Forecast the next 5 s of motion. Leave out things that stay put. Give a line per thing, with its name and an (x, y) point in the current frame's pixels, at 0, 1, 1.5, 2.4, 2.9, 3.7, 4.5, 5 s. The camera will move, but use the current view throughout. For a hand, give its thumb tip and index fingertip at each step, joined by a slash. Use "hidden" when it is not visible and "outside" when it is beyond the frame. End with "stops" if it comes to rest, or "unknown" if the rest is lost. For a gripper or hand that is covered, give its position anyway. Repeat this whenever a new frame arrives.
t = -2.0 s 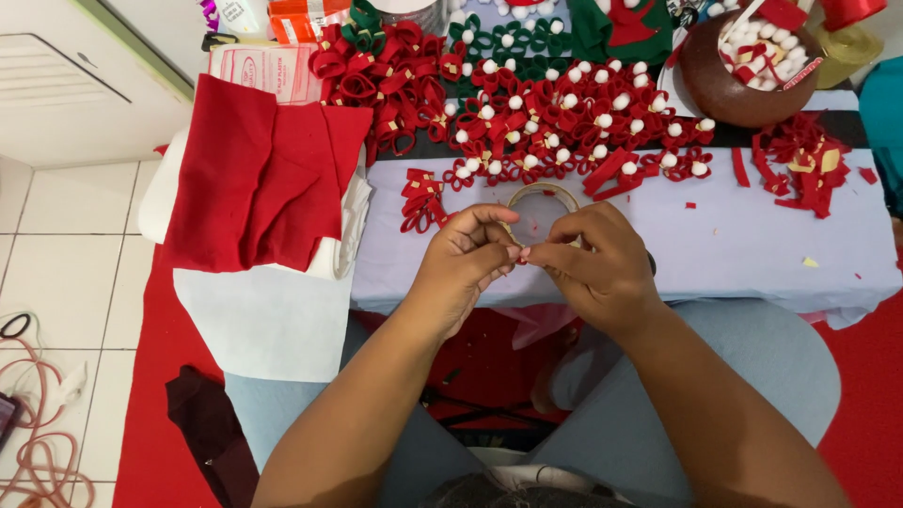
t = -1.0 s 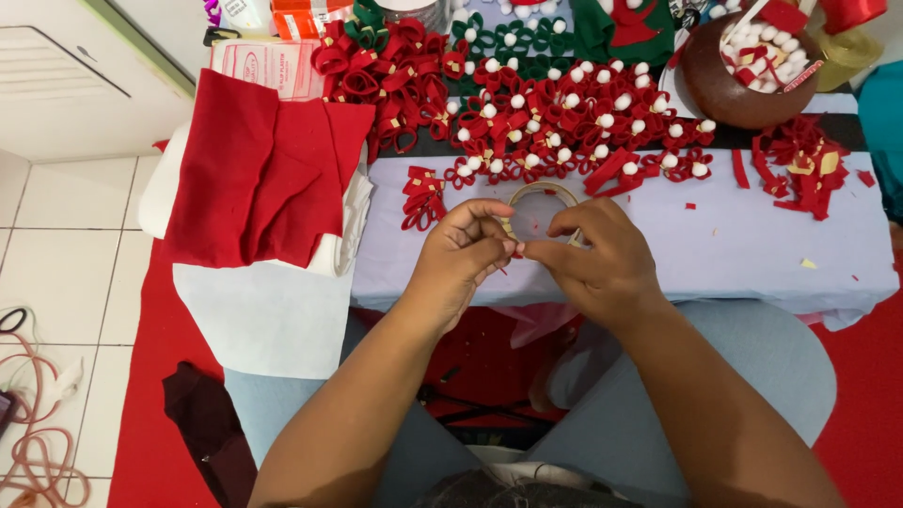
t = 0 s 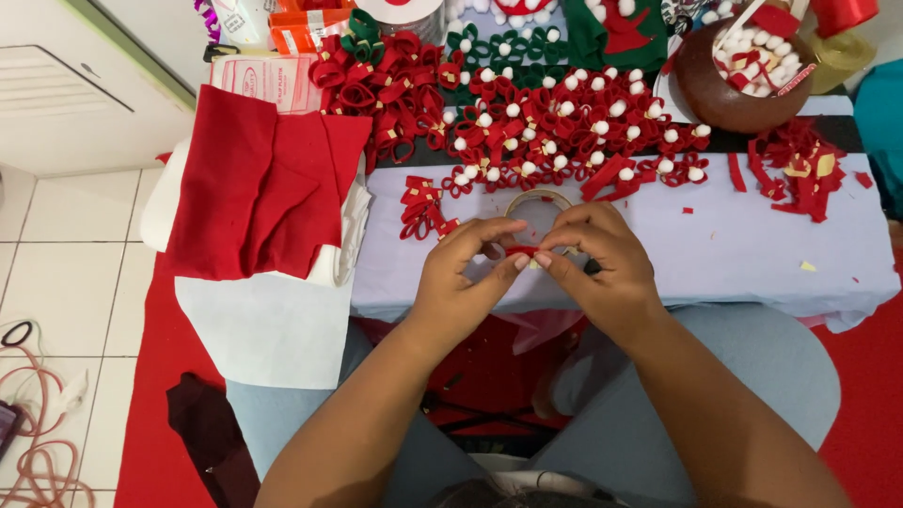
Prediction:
left hand: (528, 257)/(523, 226) (532, 255)/(533, 248) (529, 248)/(528, 244) (529, 250)/(529, 246) (536, 263)/(535, 254) (532, 262)/(530, 249) (519, 250)/(517, 242) (511, 241)/(512, 237)
right hand: (537, 249)/(537, 246) (546, 239)/(562, 244) (542, 238)/(544, 239) (538, 237)/(542, 241) (547, 250)/(538, 240) (539, 256)/(541, 253) (526, 242)/(528, 243) (525, 235)/(539, 230)

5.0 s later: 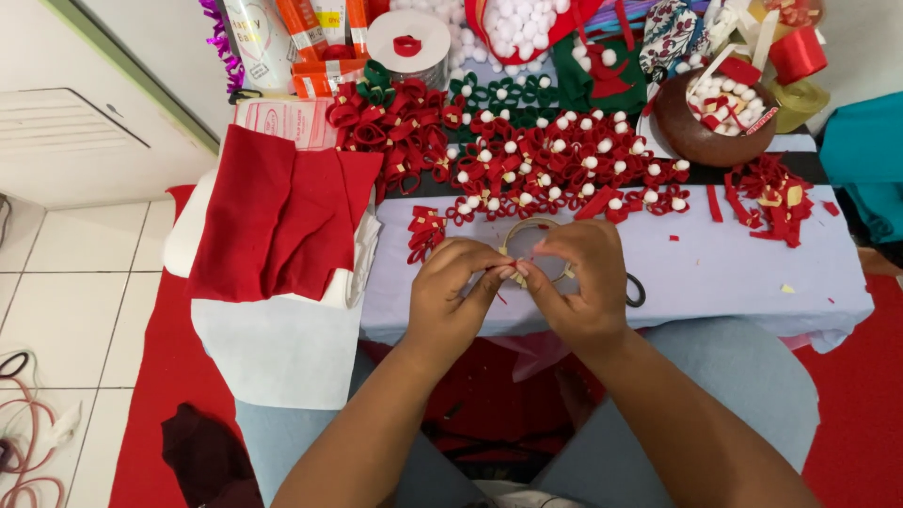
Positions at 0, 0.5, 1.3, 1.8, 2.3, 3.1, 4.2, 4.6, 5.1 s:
red felt strip: (508, 265) (497, 258) (504, 260) (505, 263) (509, 275) (516, 271) (409, 221) (443, 222) hidden
left hand: (509, 262)/(511, 259) (496, 254)/(498, 250) (503, 258)/(502, 254) (503, 261)/(502, 257) (511, 277)/(506, 272) (509, 270)/(505, 247) (399, 220)/(400, 197) (433, 226)/(436, 206) (481, 257)/(502, 255)
right hand: (522, 257)/(534, 252) (519, 259)/(523, 256) (517, 253)/(514, 247) (512, 255)/(511, 253) (516, 269)/(520, 270) (529, 273)/(532, 265) (570, 249)/(575, 248) (673, 199)/(675, 199) (637, 256)/(630, 241)

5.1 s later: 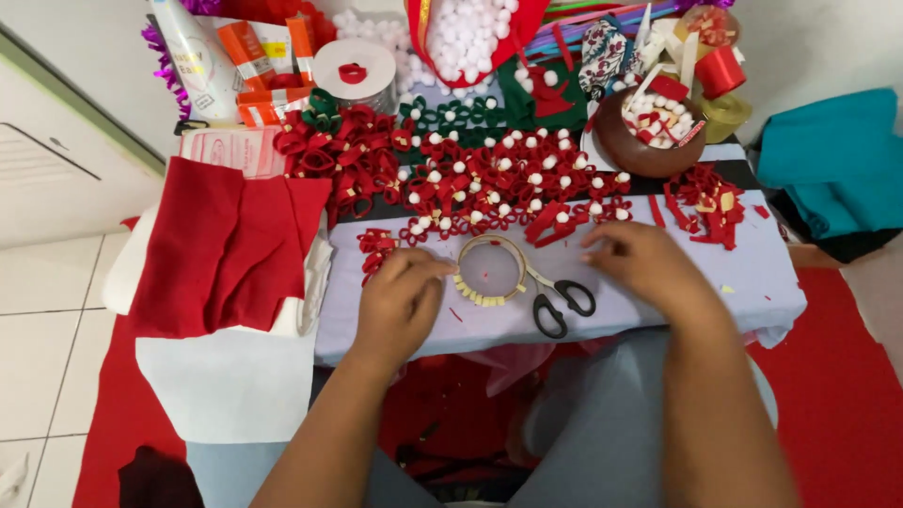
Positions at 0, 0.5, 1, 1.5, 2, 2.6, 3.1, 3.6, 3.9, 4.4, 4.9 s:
red felt strip: (543, 222) (543, 222) (547, 219) (505, 286) (500, 289) (589, 230) (539, 272) (504, 306) (497, 291) (491, 286) (489, 287)
left hand: (435, 273)/(455, 270) (442, 276)/(463, 279) (446, 276)/(467, 280) (486, 292)/(485, 267) (495, 301)/(491, 262) (524, 350)/(562, 331) (520, 333)/(532, 333) (489, 303)/(503, 307) (493, 299)/(493, 294) (481, 297)/(477, 286) (483, 296)/(478, 276)
right hand: (589, 264)/(582, 250) (570, 259)/(567, 252) (556, 246)/(551, 238) (506, 282)/(510, 268) (500, 280)/(507, 272) (606, 224)/(615, 216) (545, 257)/(549, 249) (507, 296)/(503, 297) (504, 293)/(497, 294) (504, 291)/(495, 284) (498, 286)/(494, 281)

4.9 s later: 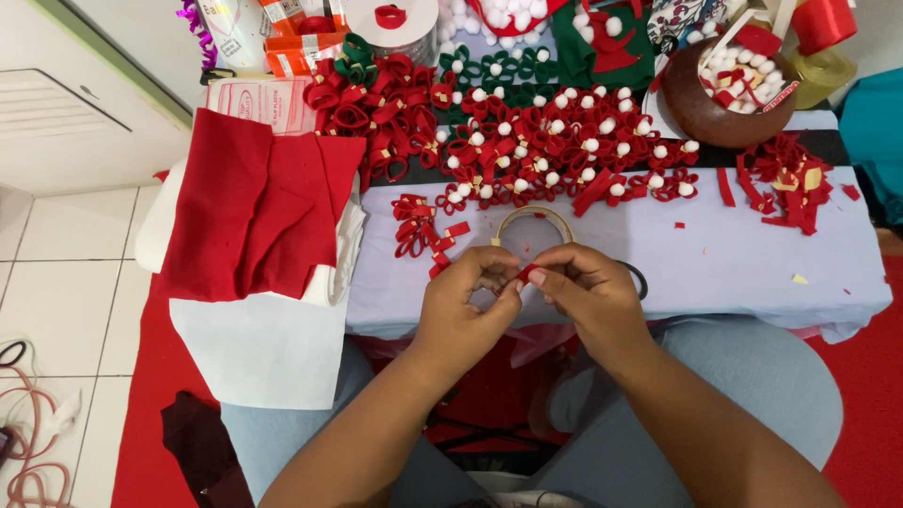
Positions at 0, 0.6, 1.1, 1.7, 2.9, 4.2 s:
red felt strip: (526, 274) (508, 259) (501, 256) (506, 261) (511, 271) (510, 271)
left hand: (518, 282)/(514, 260) (505, 263)/(496, 230) (498, 261)/(492, 226) (506, 264)/(494, 222) (509, 277)/(490, 215) (510, 276)/(479, 211)
right hand: (534, 270)/(530, 264) (568, 252)/(562, 242) (580, 262)/(575, 275) (573, 248)/(580, 247) (530, 270)/(523, 273) (531, 266)/(526, 272)

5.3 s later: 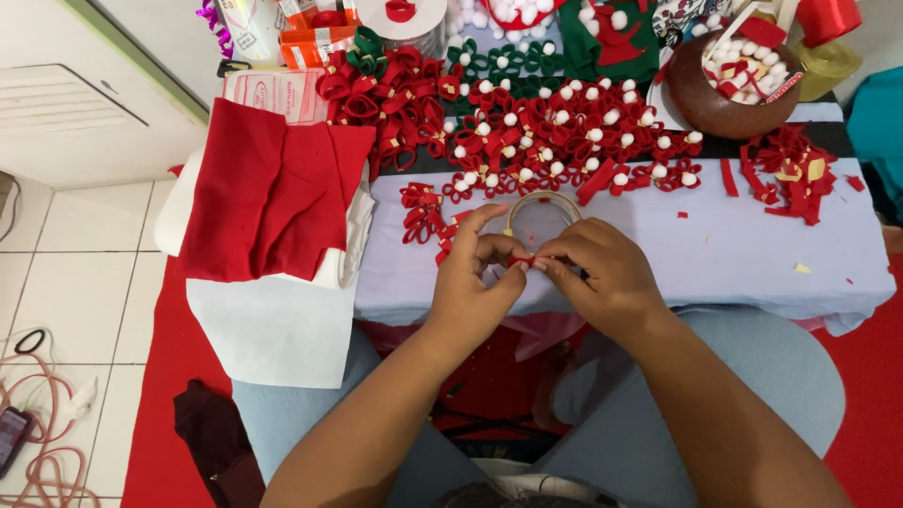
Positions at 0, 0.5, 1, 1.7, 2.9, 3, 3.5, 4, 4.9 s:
left hand: (521, 270)/(505, 206) (526, 262)/(512, 213) (518, 255)/(503, 226) (522, 258)/(507, 230) (534, 268)/(512, 236) (530, 267)/(509, 234) (525, 265)/(506, 235) (527, 263)/(499, 228) (526, 263)/(507, 234)
right hand: (542, 255)/(535, 256) (558, 244)/(571, 236) (539, 246)/(536, 242) (536, 249)/(530, 230) (547, 249)/(547, 250) (546, 250)/(545, 251) (541, 251)/(539, 253) (544, 253)/(558, 249) (540, 246)/(534, 244)

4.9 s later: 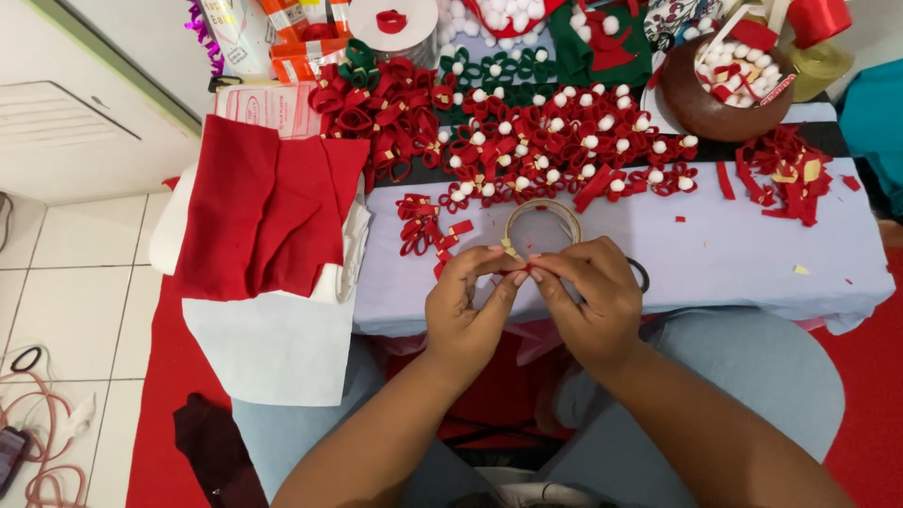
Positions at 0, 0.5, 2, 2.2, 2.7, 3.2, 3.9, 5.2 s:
red felt strip: (523, 267) (525, 266) (525, 259) (521, 261) (411, 208) hidden hidden hidden
red felt strip: hidden hidden hidden (594, 187) (594, 187) (593, 198) (620, 205) (534, 296)
red felt strip: hidden hidden hidden (583, 199) (583, 199) (583, 209) (609, 222) (609, 222)
left hand: (522, 275)/(502, 246) (521, 273)/(505, 249) (517, 265)/(503, 236) (515, 267)/(505, 239) (407, 219)/(409, 188) (424, 221)/(439, 209) (454, 243)/(475, 235) (529, 279)/(527, 280)
right hand: (536, 257)/(529, 256) (537, 259)/(528, 257) (535, 256)/(526, 260) (527, 259)/(527, 266) (656, 173)/(654, 178) (606, 182)/(591, 196) (627, 218)/(616, 202) (544, 277)/(524, 288)

